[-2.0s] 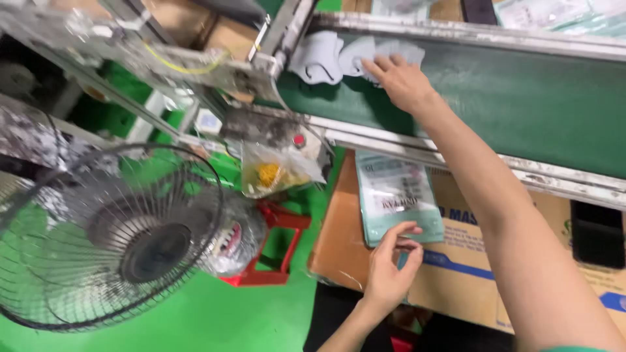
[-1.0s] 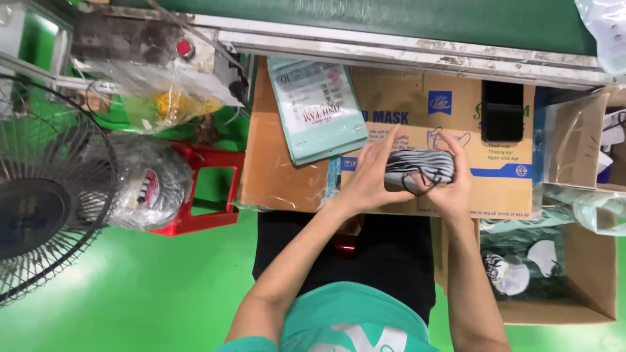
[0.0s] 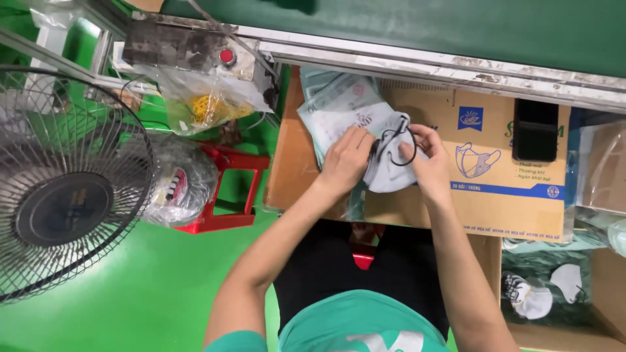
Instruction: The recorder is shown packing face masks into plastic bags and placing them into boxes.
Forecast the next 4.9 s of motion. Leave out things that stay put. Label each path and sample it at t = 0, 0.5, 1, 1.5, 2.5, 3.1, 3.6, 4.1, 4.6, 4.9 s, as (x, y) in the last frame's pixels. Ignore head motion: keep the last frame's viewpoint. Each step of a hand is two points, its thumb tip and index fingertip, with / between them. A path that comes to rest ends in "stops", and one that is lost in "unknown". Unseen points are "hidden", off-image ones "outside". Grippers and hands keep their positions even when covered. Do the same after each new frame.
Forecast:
stack of grey face masks: (393, 156) (421, 151) (390, 155) (393, 188) (424, 231) (460, 128) (571, 46) (571, 46) hidden hidden
mint plastic mask bag: (347, 119) (428, 104) (375, 110) (407, 186) (429, 218) (456, 100) (540, 34) (540, 34) hidden hidden
thick stack of mint bags: hidden hidden hidden hidden hidden hidden hidden (531, 282) (477, 330) (394, 219)
left hand: (364, 150)/(370, 141) (407, 179)/(407, 167) (391, 155)/(379, 155) (424, 196)/(430, 169) (465, 213)/(464, 210) (529, 99)/(502, 103) (500, 235)/(496, 209) (523, 265)/(530, 246) (507, 320)/(528, 284) (367, 207)/(377, 201)
right hand: (401, 145)/(405, 129) (435, 154)/(443, 145) (420, 178)/(415, 165) (440, 205)/(449, 189) (504, 225)/(506, 226) (583, 271)/(591, 273) (496, 243)/(512, 257) (530, 296)/(529, 296) (538, 335)/(522, 294) (406, 231)/(405, 218)

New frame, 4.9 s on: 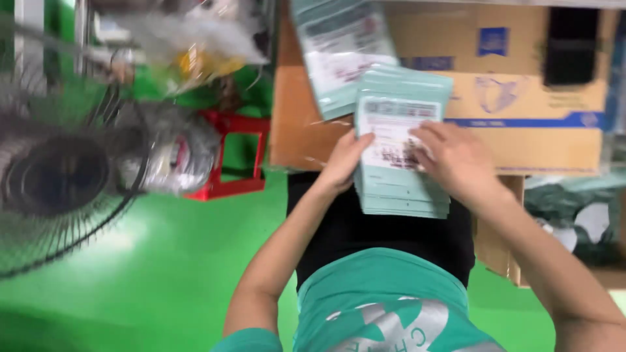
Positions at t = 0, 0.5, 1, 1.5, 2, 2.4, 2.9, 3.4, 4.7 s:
thin stack of mint bags: (342, 51) (342, 51) (342, 51) (337, 25) (397, 30) (408, 17) (344, 78) (331, 59) hidden
thick stack of mint bags: (401, 142) (305, 146) (252, 168) (262, 94) (270, 99) (325, 79) (330, 78) (318, 54) (350, 38)
left hand: (370, 135)/(380, 128) (303, 161)/(305, 120) (243, 182)/(237, 153) (265, 110)/(254, 95) (268, 112)/(256, 92) (316, 86)/(305, 67) (290, 76)/(302, 68) (299, 68)/(278, 47) outside
right hand: (416, 151)/(415, 136) (424, 3)/(436, 4) (121, 37)/(104, 36) (372, 5)/outside (437, 5)/(444, 31) (419, 20)/(408, 35) (375, 66)/(383, 44) (364, 62)/(372, 33) (458, 27)/outside

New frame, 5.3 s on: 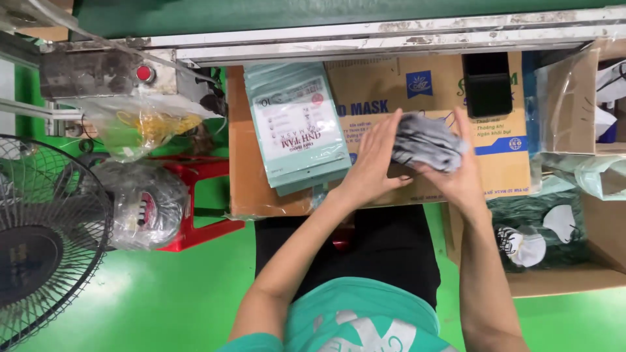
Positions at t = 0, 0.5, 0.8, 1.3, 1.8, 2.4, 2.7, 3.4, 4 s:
stack of grey face masks: (428, 143) (422, 161) (432, 147) (366, 157) (350, 154) (347, 141) (357, 118) (371, 191) (363, 192)
mint plastic mask bag: (298, 132) (298, 132) (298, 132) (294, 116) (311, 114) (297, 103) (353, 115) (369, 177) (365, 178)
left hand: (413, 184)/(399, 113) (401, 169)/(398, 113) (412, 166)/(394, 110) (312, 160)/(313, 152) (339, 168)/(336, 158) (342, 152)/(330, 132) (391, 192)/(389, 188) (329, 167)/(327, 151) (349, 175)/(344, 171)
right hand: (414, 168)/(457, 109) (411, 183)/(452, 124) (441, 152)/(447, 131) (387, 150)/(389, 148) (362, 149)/(370, 139) (383, 154)/(376, 139) (389, 158)/(388, 157) (422, 147)/(424, 143) (395, 162)/(397, 161)

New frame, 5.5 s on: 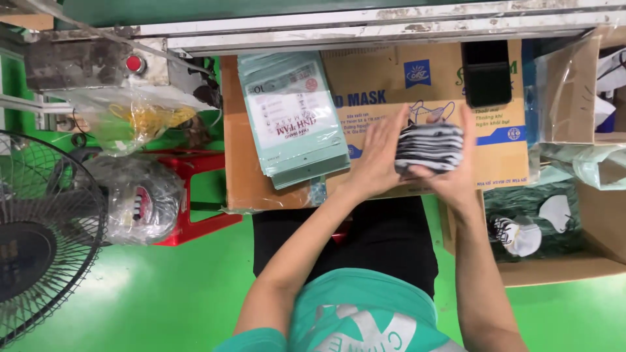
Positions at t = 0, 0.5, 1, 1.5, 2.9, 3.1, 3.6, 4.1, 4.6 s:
stack of grey face masks: (428, 149) (431, 134) (340, 156) (350, 149) (375, 183) (387, 192) (381, 163) outside hidden
mint plastic mask bag: (293, 119) (293, 119) (297, 118) (350, 87) (385, 164) (392, 173) (384, 149) outside hidden
stack of grey face masks: hidden hidden hidden hidden hidden hidden hidden outside (440, 135)
left hand: (424, 175)/(399, 104) (389, 158)/(391, 126) (314, 146)/(316, 138) (340, 165)/(332, 163) (337, 164)/(335, 157) (344, 170)/(343, 168) (363, 152)/(356, 139) outside (412, 177)/(381, 84)
right hand: (415, 161)/(469, 107) (449, 134)/(447, 125) (354, 139)/(363, 117) (388, 136)/(398, 136) (438, 143)/(443, 129) (445, 146)/(445, 153) (397, 141)/(405, 124) (421, 98)/(431, 67) (429, 155)/(446, 111)

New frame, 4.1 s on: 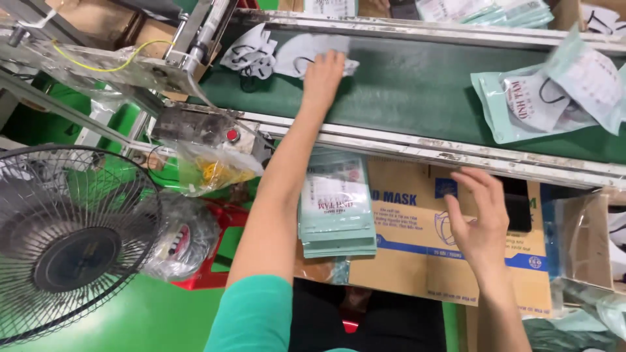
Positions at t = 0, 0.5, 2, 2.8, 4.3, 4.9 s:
stack of grey face masks: (311, 56) (466, 232) (384, 237) (390, 226) (449, 286) (473, 286)
mint plastic mask bag: (336, 198) (336, 198) (342, 198) (365, 201) (468, 281) (493, 283)
left hand: (337, 67)/(340, 55) (436, 264)/(415, 182) (354, 228)/(358, 219) (386, 236)/(377, 218) (440, 266)/(438, 259) (484, 276)/(480, 270)
right hand: (448, 198)/(456, 176) (454, 249)/(471, 213) (393, 232)/(396, 225) (423, 230)/(425, 219) (496, 250)/(500, 241) (515, 265)/(505, 251)

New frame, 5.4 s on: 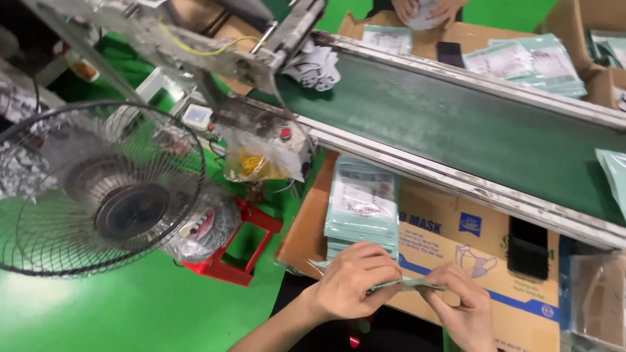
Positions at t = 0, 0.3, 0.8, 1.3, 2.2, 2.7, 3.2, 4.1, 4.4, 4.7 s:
thick stack of mint bags: (363, 205) (363, 205) (363, 205) (363, 205) (359, 198) (378, 181) stops
stack of grey face masks: (406, 287) (375, 284) (379, 284) (390, 275) (496, 197) (565, 147) stops
mint plastic mask bag: (406, 285) (377, 282) (384, 281) (398, 261) (522, 143) stops
stack of grey face masks: (313, 66) (313, 66) (313, 66) (313, 66) (352, 69) (374, 70) (500, 263) (468, 240) (460, 240) (391, 225)
left hand: (397, 290)/(395, 280) (363, 285)/(361, 275) (370, 282)/(366, 273) (367, 236)/(372, 232) (346, 196)/(328, 176) (385, 84)/(397, 67) (464, 254)/(495, 211) (450, 256)/(452, 214) (370, 218)/(376, 209) (379, 215)/(391, 206)
right hand: (422, 290)/(427, 283) (392, 286)/(394, 276) (390, 286)/(391, 277) (412, 280)/(417, 263) (391, 213)/(403, 199) (414, 215)/(412, 203) (476, 266)/(490, 255) (470, 255)/(482, 238) (477, 249)/(471, 245) (406, 230)/(407, 220)

